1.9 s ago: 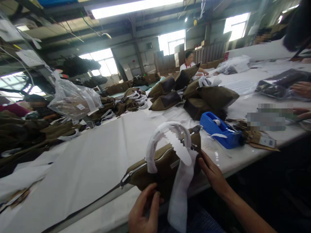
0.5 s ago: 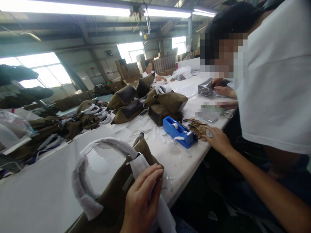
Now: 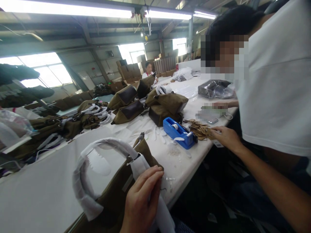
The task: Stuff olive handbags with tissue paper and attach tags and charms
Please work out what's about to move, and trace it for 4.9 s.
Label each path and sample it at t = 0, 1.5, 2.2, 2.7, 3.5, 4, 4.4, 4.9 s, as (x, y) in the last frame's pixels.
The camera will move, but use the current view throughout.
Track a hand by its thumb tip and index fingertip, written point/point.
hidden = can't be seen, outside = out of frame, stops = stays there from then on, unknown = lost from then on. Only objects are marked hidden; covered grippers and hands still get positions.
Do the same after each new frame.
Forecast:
olive handbag with wrapped handles: (119, 197) (116, 204) (116, 206) (115, 205) (96, 230) (98, 227) outside outside
brown hang tag with barcode: (214, 134) (212, 135) (216, 134) (211, 118) (177, 207) hidden hidden hidden
left hand: (157, 182)/(165, 175) (155, 184)/(163, 176) (155, 184)/(163, 176) (156, 184)/(163, 176) (130, 202)/(142, 192) (139, 200)/(146, 212) outside/(69, 229) (72, 232)/(86, 209)
right hand: (210, 130)/(211, 129) (207, 140)/(205, 139) (212, 129)/(211, 131) (209, 104)/(206, 107) (158, 192)/(158, 191) (128, 208)/(117, 213) (105, 206)/(103, 202) (104, 206)/(102, 208)

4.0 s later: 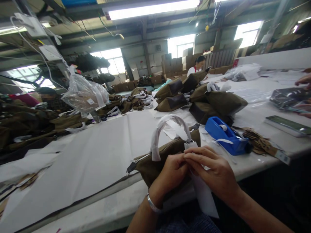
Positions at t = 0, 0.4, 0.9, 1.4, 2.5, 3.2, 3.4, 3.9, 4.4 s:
olive handbag with wrapped handles: (165, 162) (167, 171) (167, 175) (167, 176) (174, 181) (169, 162) (170, 161) (169, 164) (169, 166)
brown hang tag with barcode: hidden hidden hidden hidden (203, 184) (174, 172) (173, 174) (173, 177) (173, 179)
left hand: (192, 162)/(197, 171) (150, 162)/(150, 154) (152, 156)/(157, 149) (149, 155)/(155, 151) (146, 170)/(148, 169) (165, 162)/(166, 159) (165, 163)/(166, 160) (163, 161)/(163, 158) (162, 164)/(164, 160)
right hand: (189, 159)/(183, 157) (172, 152)/(168, 150) (166, 154)/(163, 155) (161, 153)/(157, 155) (160, 165)/(161, 165) (174, 172)/(170, 164) (173, 174)/(171, 162) (177, 174)/(171, 170) (174, 176)/(170, 172)

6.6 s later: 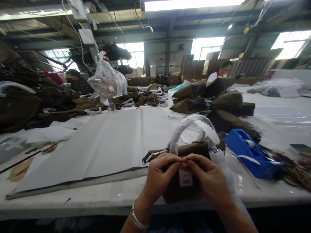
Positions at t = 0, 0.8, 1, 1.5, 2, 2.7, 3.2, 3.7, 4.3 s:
olive handbag with wrapped handles: (187, 167) (186, 168) (186, 168) (186, 168) (185, 166) (181, 162) (171, 158) (166, 164) (168, 161)
brown hang tag with barcode: (185, 175) (185, 177) (185, 177) (184, 177) (183, 176) (185, 180) (180, 161) (180, 161) (162, 139)
left hand: (180, 163)/(184, 161) (182, 165)/(180, 155) (182, 165)/(180, 156) (181, 166)/(181, 160) (156, 153)/(160, 149) (169, 150)/(159, 137) (165, 165)/(149, 153) (156, 159)/(142, 143) (182, 148)/(180, 141)
right hand: (186, 161)/(185, 157) (184, 165)/(183, 163) (185, 163)/(184, 161) (184, 164)/(181, 166) (193, 171)/(194, 156) (197, 191)/(193, 185) (211, 168)/(209, 167) (204, 162)/(200, 152) (184, 147)/(177, 138)

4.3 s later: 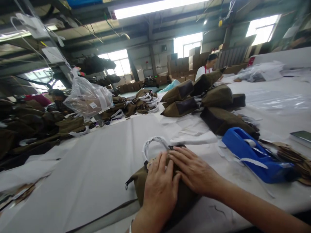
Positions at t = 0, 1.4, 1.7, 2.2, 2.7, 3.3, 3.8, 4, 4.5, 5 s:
olive handbag with wrapped handles: (165, 184) (178, 149) (222, 88) (230, 99) (236, 101) stops
brown hang tag with barcode: (153, 162) (257, 95) stops
olive handbag with wrapped handles: hidden hidden hidden hidden hidden (143, 107) (142, 102) (139, 96) (158, 170) outside
left hand: (176, 175)/(174, 163) (163, 166)/(145, 151) (235, 103)/(205, 93) (208, 143)/(208, 138) (165, 146)/(167, 146) unknown
right hand: (179, 172)/(170, 160) (236, 139)/(234, 126) (245, 82)/(257, 73) (235, 108)/(236, 106) (184, 127)/(181, 128) (150, 113)/(150, 110) (141, 92)/(147, 94) (139, 76)/(145, 81) (132, 103)/(130, 102) (227, 192)/(217, 173)

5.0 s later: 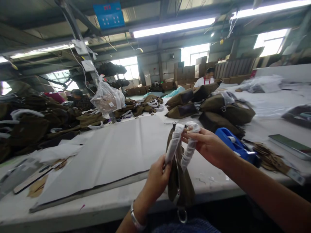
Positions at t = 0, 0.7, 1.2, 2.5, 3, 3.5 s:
olive handbag with wrapped handles: (180, 172) (191, 165) (196, 170) (197, 176) (192, 176) (194, 178)
left hand: (171, 161)/(175, 161) (167, 162)/(169, 163) (190, 190)/(193, 183) unknown
right hand: (186, 131)/(186, 129) (232, 140)/(231, 139) (205, 170)/(202, 149) (212, 166)/(201, 156) (212, 158)/(202, 150) (209, 160)/(199, 153)

